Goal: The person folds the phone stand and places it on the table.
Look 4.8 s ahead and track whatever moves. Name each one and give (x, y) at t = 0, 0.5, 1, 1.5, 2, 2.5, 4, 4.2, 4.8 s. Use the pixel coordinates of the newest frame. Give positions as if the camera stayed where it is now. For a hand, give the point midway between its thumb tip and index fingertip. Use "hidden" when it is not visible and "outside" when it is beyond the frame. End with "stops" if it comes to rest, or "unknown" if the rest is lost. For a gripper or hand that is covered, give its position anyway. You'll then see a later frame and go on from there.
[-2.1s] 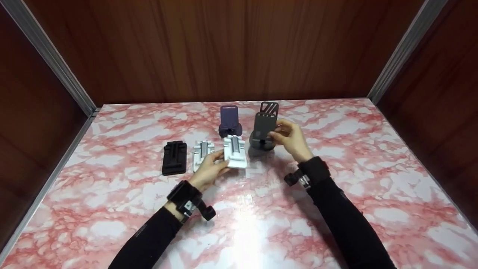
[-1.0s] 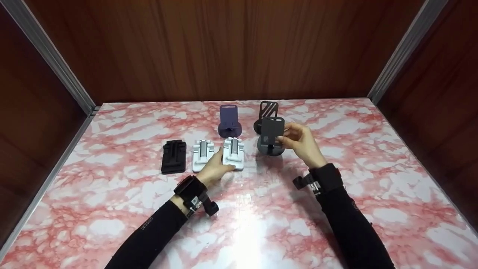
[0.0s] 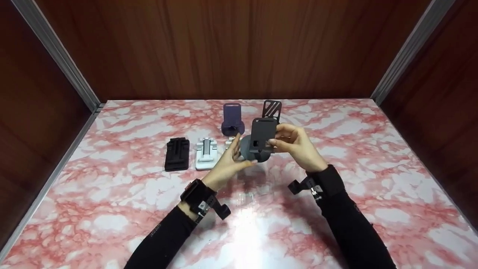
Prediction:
right hand: (272, 136) (272, 137) (273, 139) (275, 142) (270, 150) (273, 150) (264, 142) (266, 145) (266, 146)

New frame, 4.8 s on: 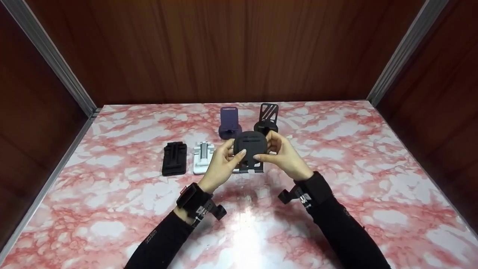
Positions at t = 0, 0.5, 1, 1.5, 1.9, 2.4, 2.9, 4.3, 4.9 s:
dark gray phone stand with solid plate: (250, 150) (259, 146) (265, 155) (263, 155) (264, 156) (264, 162) stops
black phone stand with diagonal slots: (267, 120) (267, 120) (267, 120) (267, 120) (267, 120) (267, 120) (266, 120) (253, 134) (251, 141)
left hand: (250, 145) (241, 134) (236, 135) (235, 136) unknown
right hand: (263, 150) (271, 139) (274, 146) (274, 149) (274, 149) (281, 135) (279, 118) (270, 134) (271, 145)

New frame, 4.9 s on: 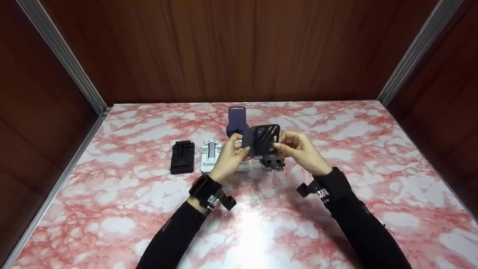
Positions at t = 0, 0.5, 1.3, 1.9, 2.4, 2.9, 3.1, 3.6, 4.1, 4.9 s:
black phone stand with diagonal slots: (261, 140) (260, 143) (259, 143) (261, 141) (259, 144) (261, 145) (261, 145) (261, 145) (271, 142) (304, 149)
left hand: (252, 143) (249, 140) (250, 138) (255, 137) (257, 140) (258, 142) (258, 143) (259, 143) (259, 134) (232, 143)
right hand: (279, 145) (277, 149) (275, 150) (276, 136) (273, 137) (273, 139) (273, 140) (275, 138) (285, 134) (316, 141)

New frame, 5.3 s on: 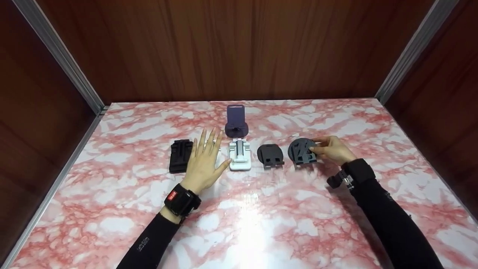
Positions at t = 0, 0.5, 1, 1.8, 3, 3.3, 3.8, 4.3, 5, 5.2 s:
purple phone stand: (236, 122) (236, 122) (236, 122) (236, 122) (237, 121) (237, 121) (237, 122) (240, 110) (262, 125) (265, 131)
right hand: (313, 142) (314, 144) (313, 145) (312, 144) (287, 145) (287, 145) (286, 147) (285, 147) (277, 131) (275, 134)

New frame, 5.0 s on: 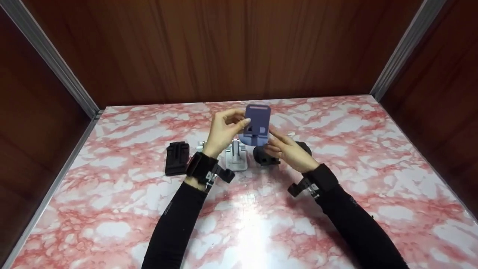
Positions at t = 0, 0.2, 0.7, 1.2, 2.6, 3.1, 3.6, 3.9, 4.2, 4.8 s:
purple phone stand: (255, 126) (258, 131) (257, 139) (257, 139) stops
left hand: (253, 114) (256, 121) (254, 128) (253, 130) (253, 132) (252, 133) (253, 135) stops
right hand: (272, 131) (270, 134) (267, 138) (268, 140) (268, 142) (269, 141) (272, 138) stops

